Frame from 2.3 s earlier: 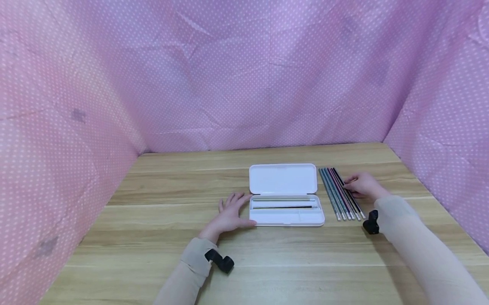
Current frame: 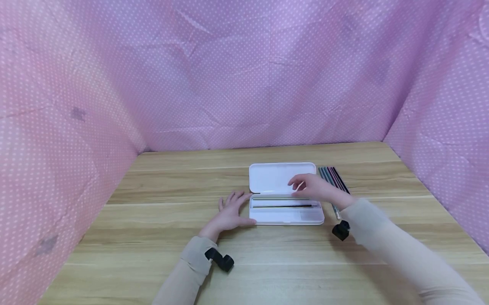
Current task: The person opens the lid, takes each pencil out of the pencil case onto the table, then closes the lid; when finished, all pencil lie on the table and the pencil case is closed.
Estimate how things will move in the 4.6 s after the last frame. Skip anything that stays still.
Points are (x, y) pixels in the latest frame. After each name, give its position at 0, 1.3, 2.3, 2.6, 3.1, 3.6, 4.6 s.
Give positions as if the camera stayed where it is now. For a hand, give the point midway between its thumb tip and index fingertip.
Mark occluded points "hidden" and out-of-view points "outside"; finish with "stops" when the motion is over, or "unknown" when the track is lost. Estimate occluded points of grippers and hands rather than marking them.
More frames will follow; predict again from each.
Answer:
yellow pencil: (284, 206) (282, 206) (284, 203) (287, 198) (288, 190) (293, 191) (323, 184)
right hand: (289, 192) (275, 209) (275, 207) (275, 200) (279, 189) (287, 189) (318, 180)

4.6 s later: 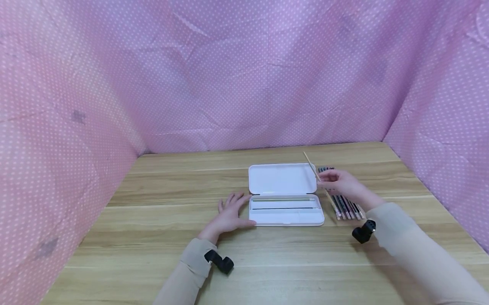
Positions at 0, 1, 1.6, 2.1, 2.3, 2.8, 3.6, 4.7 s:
yellow pencil: (322, 186) (356, 188) (356, 191) (354, 192) stops
right hand: (318, 181) (352, 184) (352, 189) (352, 189) (352, 189) (352, 190) (353, 184) (297, 192)

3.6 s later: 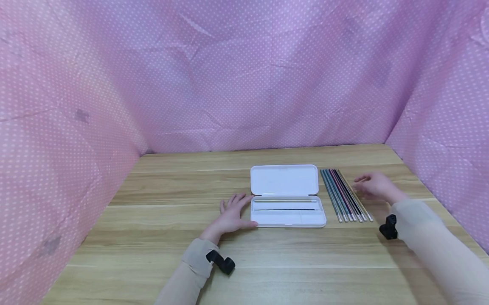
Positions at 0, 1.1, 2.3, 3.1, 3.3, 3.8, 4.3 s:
black striped pencil: (285, 209) (285, 209) (285, 209) (286, 208) (287, 208) (289, 202) (296, 196)
right hand: (355, 186) (299, 192) (276, 211) (277, 212) (276, 211) (278, 201) (288, 193)

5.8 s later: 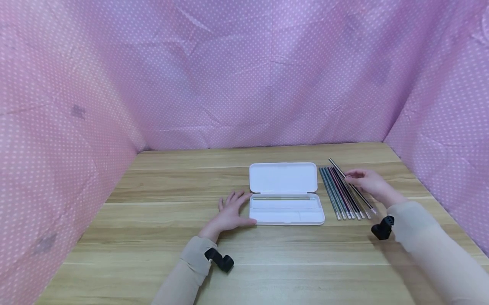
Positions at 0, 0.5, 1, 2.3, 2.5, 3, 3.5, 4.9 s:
black striped pencil: (352, 186) (363, 188) (362, 190) (357, 192) stops
right hand: (346, 178) (357, 180) (356, 184) (353, 185) (353, 185) (355, 184) (346, 177) (280, 201)

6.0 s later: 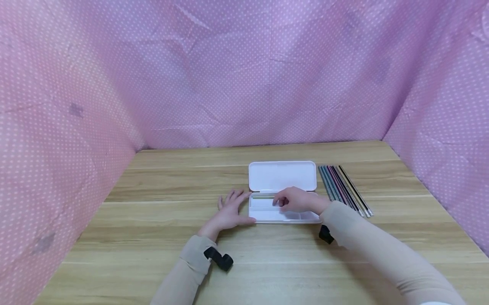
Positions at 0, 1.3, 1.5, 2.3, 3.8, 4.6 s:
dark blue striped pencil: hidden (284, 203) (286, 202) (299, 197) (365, 181) (367, 187)
right hand: (275, 210) (275, 205) (276, 203) (291, 194) (358, 174) (361, 183)

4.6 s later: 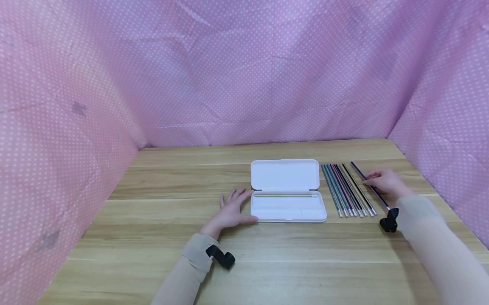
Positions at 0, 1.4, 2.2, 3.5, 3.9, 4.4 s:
right hand: (365, 182) (360, 183) (355, 175) (290, 199) (287, 205) (287, 207)

